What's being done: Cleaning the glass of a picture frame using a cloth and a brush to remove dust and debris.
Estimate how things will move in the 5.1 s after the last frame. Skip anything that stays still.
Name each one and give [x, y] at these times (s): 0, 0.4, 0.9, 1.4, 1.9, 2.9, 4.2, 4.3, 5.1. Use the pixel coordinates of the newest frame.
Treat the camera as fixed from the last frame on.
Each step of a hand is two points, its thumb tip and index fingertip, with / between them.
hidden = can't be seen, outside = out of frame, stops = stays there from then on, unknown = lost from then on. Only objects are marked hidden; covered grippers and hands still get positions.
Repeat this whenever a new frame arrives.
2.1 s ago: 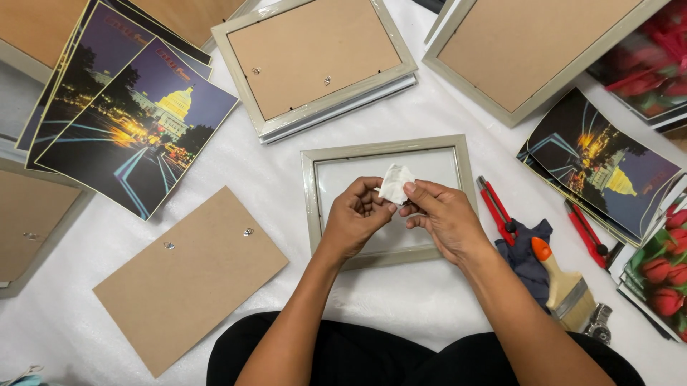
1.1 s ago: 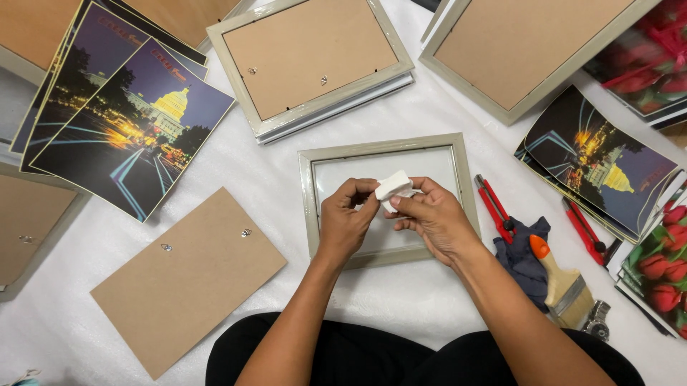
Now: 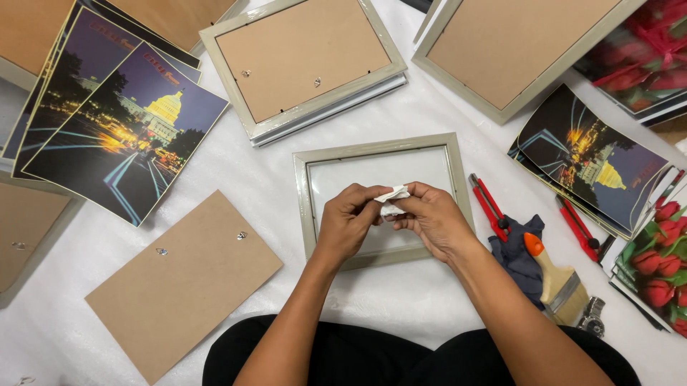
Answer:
white folded tissue cloth: [392, 200] [393, 204] [382, 192] [419, 173] [424, 168] [435, 153] [315, 170] [314, 170] [326, 231]
left hand: [378, 203]/[387, 188] [377, 205]/[390, 188] [378, 194]/[378, 197] [358, 182]/[346, 181] [324, 217]/[294, 190] [312, 215]/[298, 191] [317, 210]/[300, 190] [317, 207]/[300, 190] [311, 215]/[298, 190]
right hand: [393, 201]/[392, 195] [397, 186]/[389, 185] [386, 198]/[393, 188] [425, 180]/[426, 172] [410, 185]/[430, 165] [423, 168]/[446, 150] [325, 193]/[315, 170] [322, 192]/[313, 171] [330, 264]/[319, 241]

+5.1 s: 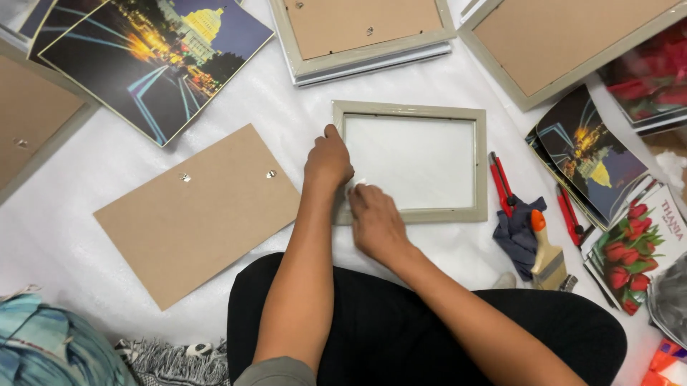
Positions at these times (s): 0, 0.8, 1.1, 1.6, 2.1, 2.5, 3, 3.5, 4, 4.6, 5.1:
white folded tissue cloth: [357, 186] [431, 184] [431, 184] [368, 172] [463, 185] [364, 185] [458, 189] [461, 190] [358, 190] [363, 113] [375, 185]
left hand: [342, 169]/[330, 141] [341, 170]/[326, 139] [418, 184]/[423, 157] [416, 192]/[369, 170] [506, 217]/[461, 184] [415, 198]/[359, 184] [486, 213]/[459, 191] [488, 226]/[462, 194] [410, 203]/[350, 191] [421, 142]/[356, 114] [421, 233]/[364, 189]
right hand: [359, 218]/[348, 195] [457, 208]/[439, 167] [491, 171]/[486, 140] [543, 167]/[539, 133] [544, 159]/[536, 131] [564, 161]/[553, 132] [568, 160]/[560, 133] [566, 159]/[558, 134] [565, 158]/[555, 131] [552, 158]/[536, 135] [554, 161]/[538, 136]

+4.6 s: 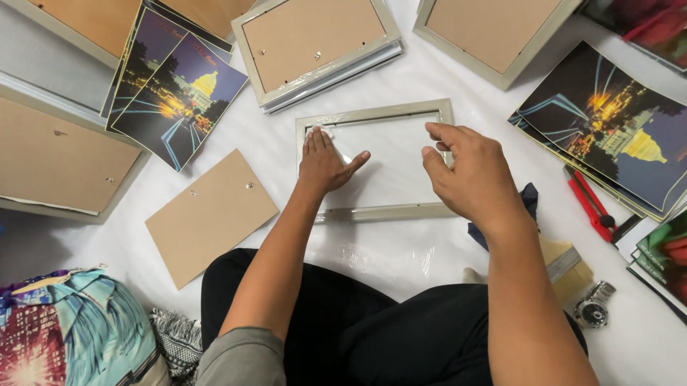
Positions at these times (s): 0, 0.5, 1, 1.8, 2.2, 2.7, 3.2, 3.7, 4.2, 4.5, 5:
white folded tissue cloth: [321, 133] [327, 193] [333, 150] [359, 191] [361, 125] [387, 193] [403, 128] [425, 184] [422, 157] [422, 124] [425, 174]
left hand: [370, 151]/[323, 135] [362, 237]/[327, 199] [370, 177]/[332, 153] [392, 240]/[357, 197] [402, 159]/[361, 129] [419, 248]/[389, 200] [437, 167]/[401, 132] [458, 238]/[424, 188] [459, 211]/[424, 155] [454, 177]/[423, 124] [468, 241]/[431, 174]
right hand: [432, 150]/[428, 129] [429, 152]/[427, 129] [432, 153]/[433, 128] [447, 147]/[441, 125] [451, 141]/[446, 124] [459, 136]/[453, 117] [463, 133]/[458, 117] [477, 133]/[468, 117] [485, 128]/[473, 112] [495, 124]/[482, 105] [494, 126]/[481, 112]

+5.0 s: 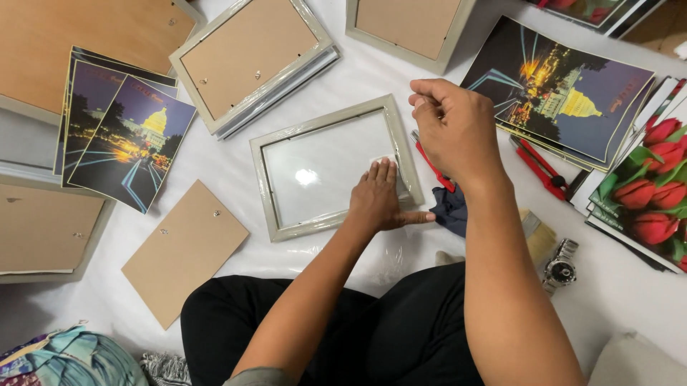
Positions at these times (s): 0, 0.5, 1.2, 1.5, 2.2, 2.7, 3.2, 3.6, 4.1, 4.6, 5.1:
white folded tissue cloth: [384, 163] [351, 187] [338, 185] [392, 168] [284, 162] [324, 141] [358, 175] [358, 175] [357, 179] [296, 168] [300, 175]
left hand: [435, 220]/[391, 162] [396, 230]/[353, 185] [395, 220]/[344, 188] [448, 219]/[398, 171] [334, 168]/[285, 162] [388, 155]/[335, 143] [357, 208]/[346, 169] [280, 158]/[281, 168] [289, 163]/[291, 161] [289, 166]/[304, 169] [295, 164]/[303, 164]
right hand: [422, 106]/[409, 94] [410, 113]/[400, 103] [398, 112]/[392, 101] [400, 114]/[394, 101] [403, 112]/[394, 97] [406, 103]/[396, 92] [406, 114]/[393, 105] [376, 141]/[379, 132] [368, 177]/[372, 171] [320, 166]/[317, 159] [311, 179]/[316, 175]

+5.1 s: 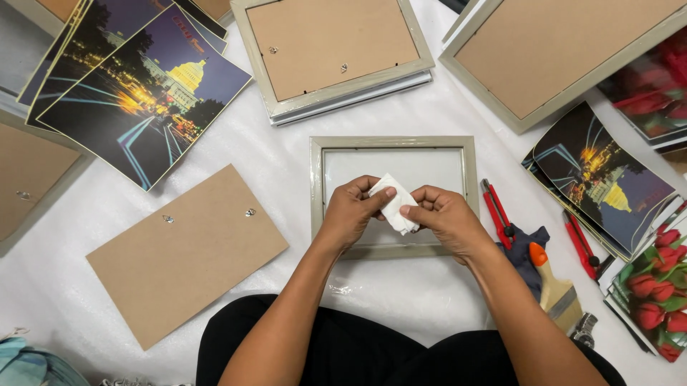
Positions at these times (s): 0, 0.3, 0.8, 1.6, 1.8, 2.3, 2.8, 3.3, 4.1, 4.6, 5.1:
white folded tissue cloth: [394, 204] [399, 194] [402, 203] [405, 204] [443, 187] [448, 156] [333, 159] [335, 243] [329, 148] [343, 236] [330, 150]
left hand: [392, 191]/[390, 189] [396, 200]/[392, 193] [389, 202]/[410, 195] [394, 194]/[392, 201] [348, 187]/[330, 178] [326, 203]/[307, 177] [321, 202]/[310, 179] [321, 200]/[312, 176] [325, 198]/[313, 175] stops
right hand: [404, 210]/[405, 206] [406, 201]/[408, 201] [416, 189]/[403, 200] [408, 206]/[409, 199] [449, 196]/[444, 189] [447, 169]/[450, 159] [341, 166]/[334, 162] [343, 251]/[338, 246] [338, 150]/[335, 149] [352, 244]/[348, 240] [340, 154]/[338, 151]

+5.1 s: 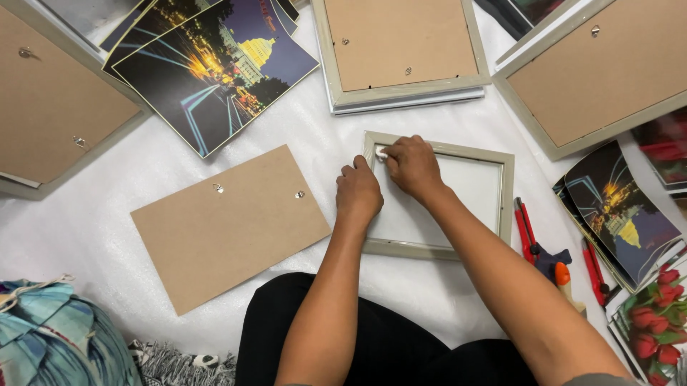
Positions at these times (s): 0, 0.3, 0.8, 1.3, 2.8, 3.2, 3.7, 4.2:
white folded tissue cloth: [381, 152] [378, 224] [398, 153] [398, 240] [425, 199] [426, 219] [441, 197] [449, 197]
left hand: [370, 193]/[359, 172] [368, 193]/[359, 171] [370, 194]/[361, 172] [372, 195]/[361, 173] [407, 209]/[413, 189] stops
right hand: [390, 158]/[386, 155] [387, 228]/[381, 225] [408, 157]/[402, 154] [410, 244]/[404, 240] [432, 204]/[429, 203] [435, 225]/[431, 222] [449, 202]/[443, 200] [458, 202]/[452, 198]

